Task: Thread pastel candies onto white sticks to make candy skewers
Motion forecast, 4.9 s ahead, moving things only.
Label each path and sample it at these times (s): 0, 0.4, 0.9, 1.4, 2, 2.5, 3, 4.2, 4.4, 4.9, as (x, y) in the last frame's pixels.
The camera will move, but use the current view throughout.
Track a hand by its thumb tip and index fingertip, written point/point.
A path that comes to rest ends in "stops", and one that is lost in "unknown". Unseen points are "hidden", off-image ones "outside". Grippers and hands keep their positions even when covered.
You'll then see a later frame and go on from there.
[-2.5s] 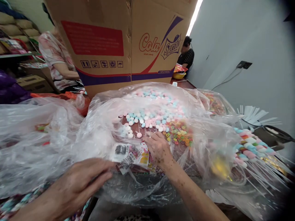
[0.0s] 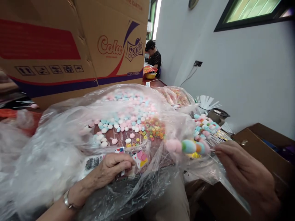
printed clear candy wrapper: (129, 164) (127, 164) (128, 167) (127, 167) (127, 173) (127, 173) (128, 181) (124, 175) (131, 175) (131, 177)
pink-tipped pastel candy skewer: (189, 147) (163, 155) (162, 156) (159, 160) (149, 165) (146, 169) (136, 173) (130, 171) (131, 174) (131, 177)
left hand: (131, 163)/(129, 174) (129, 164)/(127, 175) (129, 166)/(121, 177) (128, 164)/(120, 175) (132, 174)/(130, 181) (138, 181)/(139, 178) (145, 184)/(142, 182) (135, 180)/(136, 173) (141, 182)/(141, 175) (138, 158)/(133, 173)
right hand: (218, 152)/(212, 150) (193, 152)/(186, 153) (192, 152)/(186, 154) (190, 155)/(183, 157) (176, 158)/(172, 161) (170, 161)/(172, 170) (153, 164)/(154, 170) (153, 162)/(156, 169) (146, 167)/(149, 174) (143, 155)/(148, 164)

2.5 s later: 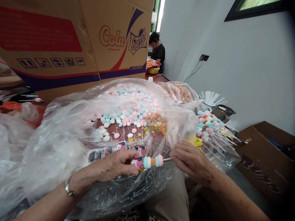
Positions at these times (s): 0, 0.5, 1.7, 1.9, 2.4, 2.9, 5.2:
printed clear candy wrapper: (129, 166) (129, 174) (126, 168) (133, 168) (133, 169) (129, 174) (135, 171)
pink-tipped pastel candy skewer: (147, 163) (138, 166) (131, 165) (133, 168) (133, 169) (129, 174) (135, 171)
left hand: (140, 174)/(141, 171) (146, 177)/(143, 175) (137, 173)/(137, 167) (142, 175)/(143, 168) (140, 152)/(135, 166) (140, 148)/(138, 157) (146, 163)/(140, 176)
right hand: (171, 156)/(173, 165) (154, 159)/(155, 164) (154, 157)/(157, 163) (147, 161)/(150, 167) (145, 149)/(149, 158) (136, 156)/(142, 161) (191, 143)/(190, 142)

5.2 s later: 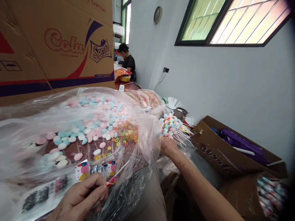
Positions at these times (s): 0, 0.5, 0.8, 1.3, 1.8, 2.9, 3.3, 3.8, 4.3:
printed clear candy wrapper: (96, 198) (96, 200) (98, 202) (100, 205) (98, 197) (101, 163) (84, 173) hidden hidden
pink-tipped pastel candy skewer: (96, 198) (96, 200) (98, 202) (100, 205) (98, 197) (101, 161) (85, 171) hidden hidden
gold twist tie: hidden hidden (169, 135) (111, 169) (109, 171) (91, 183) (80, 189) hidden hidden
right hand: (160, 145)/(160, 145) (170, 137)/(170, 141) (168, 136)/(168, 140) (123, 172)/(118, 177) (115, 172)/(112, 180) (107, 161)/(106, 171) (92, 177)/(91, 190) (83, 170)/(76, 165) (82, 160)/(79, 166)

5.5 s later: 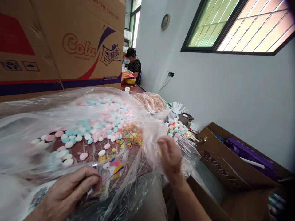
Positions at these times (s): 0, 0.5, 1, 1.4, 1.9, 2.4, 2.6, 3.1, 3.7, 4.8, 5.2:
printed clear candy wrapper: (100, 176) (101, 180) (81, 183) (80, 183) (81, 183) (84, 184) (83, 196) (80, 199) (82, 199) (86, 206) (86, 208)
blue-tipped pastel candy skewer: hidden hidden (127, 154) (124, 158) (123, 163) (116, 170) (112, 179) (111, 178) (99, 190) (89, 203) (90, 206)
left hand: (98, 177)/(97, 189) (97, 179)/(99, 189) (78, 182)/(78, 193) (78, 183)/(76, 197) (82, 182)/(77, 194) (87, 183)/(82, 193) (90, 194)/(91, 198) (96, 203)/(99, 197) (103, 202)/(105, 195) outside/(96, 210) (112, 177)/(103, 196)
right hand: (162, 140)/(158, 143) (188, 135)/(186, 138) (155, 153)/(149, 153) (151, 154)/(144, 154) (153, 157)/(146, 156) (147, 161)/(140, 163) (141, 163)/(136, 164) (137, 160)/(139, 170) (128, 173)/(131, 183) (113, 181)/(117, 188) (122, 164)/(123, 171)

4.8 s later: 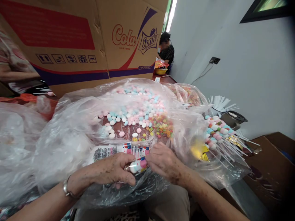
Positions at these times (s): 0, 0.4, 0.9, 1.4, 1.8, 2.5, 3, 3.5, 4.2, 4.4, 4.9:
printed clear candy wrapper: (129, 170) (132, 172) (136, 161) (127, 177) (128, 177) (144, 166) (133, 165) (134, 169) (134, 172) stops
blue-tipped pastel candy skewer: (130, 169) (132, 172) (136, 161) (127, 177) (128, 177) (144, 166) (133, 165) (134, 169) (134, 172) stops
left hand: (137, 186)/(135, 176) (148, 156)/(140, 168) (142, 146)/(139, 157) (145, 158)/(142, 162) (146, 163)/(144, 173) (151, 169)/(150, 173) (142, 160)/(139, 171) (148, 162)/(140, 169) (148, 164)/(140, 170) (151, 162)/(142, 169) (147, 162)/(140, 169)
right hand: (148, 160)/(150, 167) (156, 148)/(156, 154) (142, 154)/(144, 146) (141, 161)/(142, 151) (145, 155)/(143, 162) (149, 168)/(155, 174) (203, 145)/(201, 149) (205, 144)/(202, 147) (210, 144)/(205, 146) (211, 142)/(207, 145) (211, 142)/(206, 145)

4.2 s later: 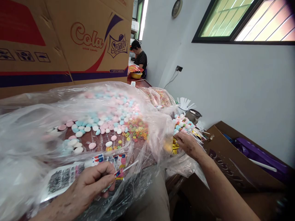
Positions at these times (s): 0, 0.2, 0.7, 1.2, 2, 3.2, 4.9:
gold twist tie: hidden hidden hidden hidden hidden (175, 141) (193, 131)
right hand: (178, 140)/(175, 142) (179, 138)/(176, 141) (179, 138)/(176, 141) (174, 142)/(173, 145) (175, 141)/(174, 143) (177, 141)/(176, 144) (190, 134)/(188, 132)

